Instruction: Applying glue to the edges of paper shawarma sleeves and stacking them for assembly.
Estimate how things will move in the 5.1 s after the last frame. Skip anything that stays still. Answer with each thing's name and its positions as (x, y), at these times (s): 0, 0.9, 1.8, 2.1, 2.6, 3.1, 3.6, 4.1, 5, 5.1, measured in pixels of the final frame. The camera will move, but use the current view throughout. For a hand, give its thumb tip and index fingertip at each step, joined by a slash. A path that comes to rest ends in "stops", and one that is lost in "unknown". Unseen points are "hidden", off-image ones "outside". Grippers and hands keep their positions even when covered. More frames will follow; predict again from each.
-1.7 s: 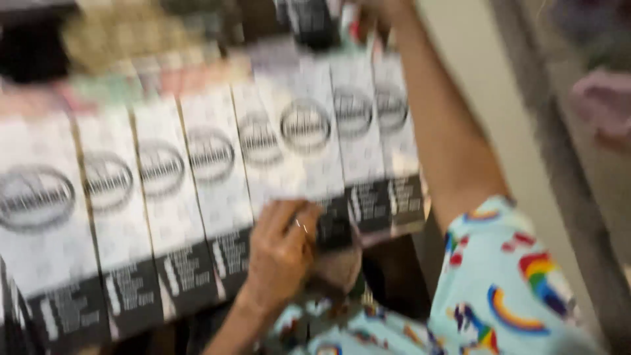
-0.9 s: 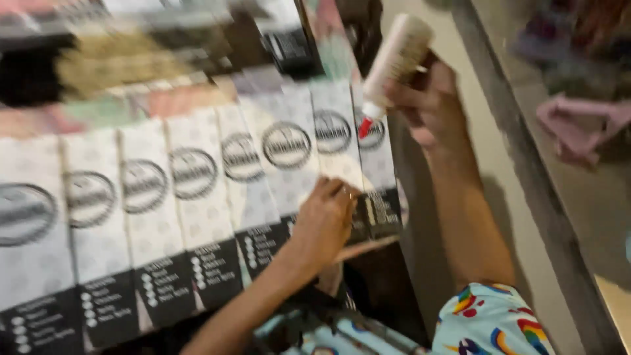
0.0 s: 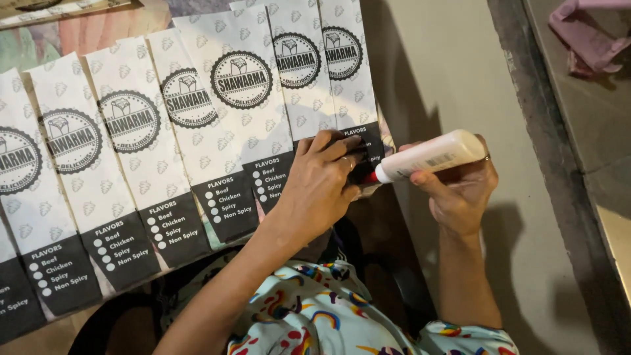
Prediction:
white glue bottle with red nozzle: (429, 158) (457, 168) (460, 168) (409, 166) (392, 176) (383, 181) (411, 176) (358, 187) (359, 193) (343, 197)
left hand: (358, 191)/(356, 162) (363, 178)/(355, 160) (319, 175)/(319, 171) (325, 196)/(319, 176) (328, 200)/(317, 179) (318, 186)/(318, 182) (300, 180)/(313, 182) (285, 213)/(275, 196) (285, 204)/(279, 195) (279, 202)/(279, 195)
right hand: (406, 176)/(440, 148) (440, 180)/(472, 160) (456, 182)/(475, 153) (398, 184)/(427, 155) (367, 192)/(407, 166) (355, 198)/(401, 171) (396, 189)/(429, 166) (333, 209)/(375, 173) (336, 215)/(376, 182) (320, 217)/(361, 184)

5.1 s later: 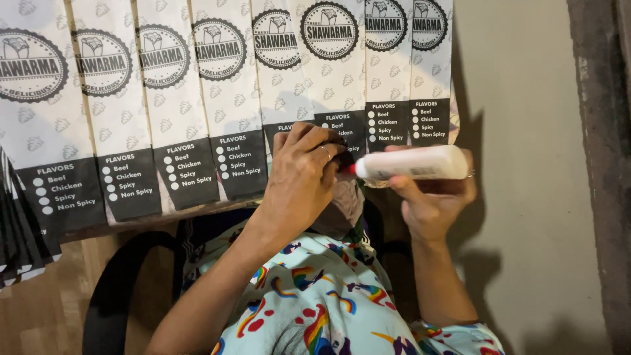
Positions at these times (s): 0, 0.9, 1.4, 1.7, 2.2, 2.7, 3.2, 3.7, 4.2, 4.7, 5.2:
white glue bottle with red nozzle: (409, 165) (408, 163) (345, 170) (396, 167) (353, 173) (372, 174) (283, 186) (332, 184) (327, 179) (295, 178) (226, 189)
left hand: (337, 162)/(341, 155) (299, 171)/(297, 160) (295, 194)/(297, 161) (299, 180)/(297, 161) (280, 173)/(297, 164) (245, 177)/(247, 176) (248, 209)/(244, 179) (247, 190)/(244, 178) (219, 194)/(244, 177) (192, 198)/(187, 194) (191, 214)/(182, 192)
right hand: (383, 181)/(429, 156) (398, 176)/(442, 147) (323, 188)/(361, 159) (384, 182)/(428, 154) (337, 188)/(378, 162) (364, 191)/(408, 158) (259, 208)/(294, 170) (335, 199)/(376, 190) (331, 197)/(371, 189) (299, 195)/(336, 178) (222, 212)/(241, 175)

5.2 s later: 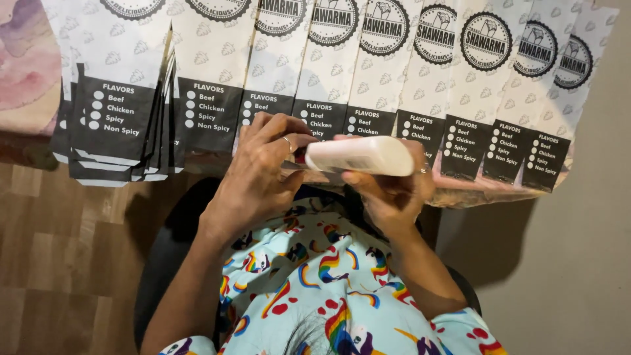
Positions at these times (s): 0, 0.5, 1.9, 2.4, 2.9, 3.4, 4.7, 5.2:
white glue bottle with red nozzle: (359, 156) (383, 165) (293, 132) (329, 143) (354, 148) (289, 128) (259, 125) (273, 136)
left hand: (310, 169)/(316, 145) (306, 158)/(313, 146) (244, 165)/(254, 132) (252, 152)/(253, 135) (227, 144)/(252, 136) (199, 143)/(190, 131) (197, 138)/(188, 132) (168, 142)/(186, 131)
right hand: (348, 176)/(378, 148) (374, 180)/(410, 158) (287, 154)/(315, 123) (322, 162)/(349, 136) (348, 165)/(399, 131) (283, 150)/(314, 115) (252, 146)/(281, 112) (276, 154)/(314, 129)

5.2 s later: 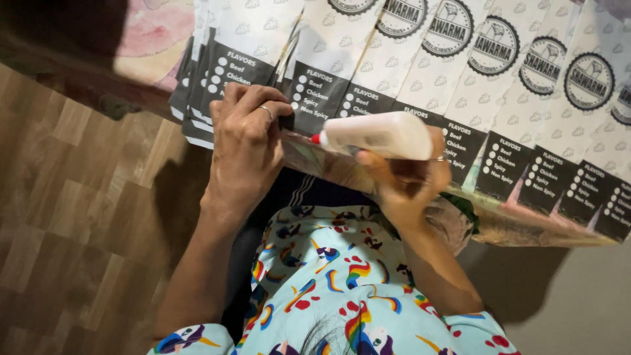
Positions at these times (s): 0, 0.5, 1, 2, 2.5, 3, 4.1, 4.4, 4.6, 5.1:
white glue bottle with red nozzle: (376, 136) (560, 190) outside outside outside outside hidden hidden hidden hidden
left hand: (267, 122)/(289, 115) (352, 106)/(353, 96) (493, 159)/(506, 150) outside/(624, 214) outside outside (608, 225)/(593, 229) (590, 222)/(594, 222) (583, 221)/(596, 219) (598, 228)/(606, 217)
right hand: (366, 153)/(423, 137) (586, 192)/(583, 186) outside outside outside outside outside outside outside outside

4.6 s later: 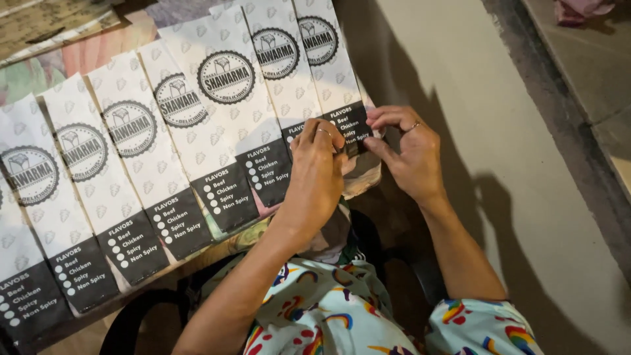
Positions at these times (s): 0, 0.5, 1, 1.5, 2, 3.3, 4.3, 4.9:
printed paper shawarma sleeve: (287, 86) (287, 86) (287, 86) (285, 88) (285, 90) (284, 96) (281, 101) (281, 101)
printed paper shawarma sleeve: (242, 110) (242, 110) (242, 110) (242, 110) (242, 110) (242, 110) (248, 106) (256, 111)
left hand: (343, 159)/(339, 157) (352, 157)/(341, 149) (334, 160)/(347, 156) (312, 183)/(298, 178) (314, 185)/(301, 179) (305, 176)/(293, 176) (257, 206)/(253, 200) (265, 211)/(260, 204)
right hand: (365, 134)/(373, 127) (365, 134)/(371, 126) (367, 132)/(369, 126) (320, 177)/(318, 168) (327, 175)/(325, 171) (315, 160)/(324, 157) (280, 196)/(279, 189) (279, 203)/(280, 201)

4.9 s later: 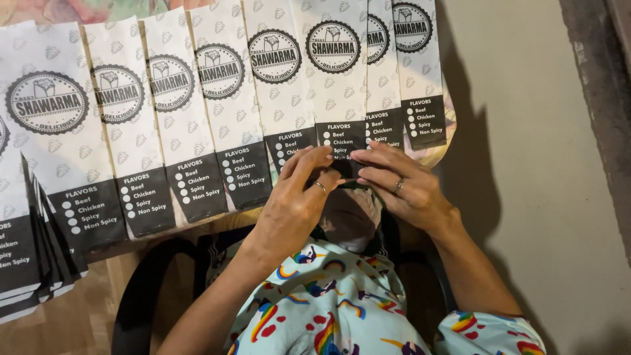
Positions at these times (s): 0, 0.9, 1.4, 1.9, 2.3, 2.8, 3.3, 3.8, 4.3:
left hand: (338, 179)/(336, 172) (334, 169)/(328, 180) (329, 172)/(325, 165) (341, 172)/(328, 165) (329, 169)/(331, 167) (331, 232)/(343, 208) (346, 214)/(343, 212) (347, 212)/(330, 210) (338, 218)/(339, 217)
right hand: (355, 175)/(358, 173) (357, 164)/(367, 171) (355, 161)/(366, 163) (357, 162)/(366, 162) (358, 161)/(364, 163) (348, 229)/(354, 203) (360, 216)/(358, 215) (351, 232)/(360, 216) (369, 232)/(366, 225)

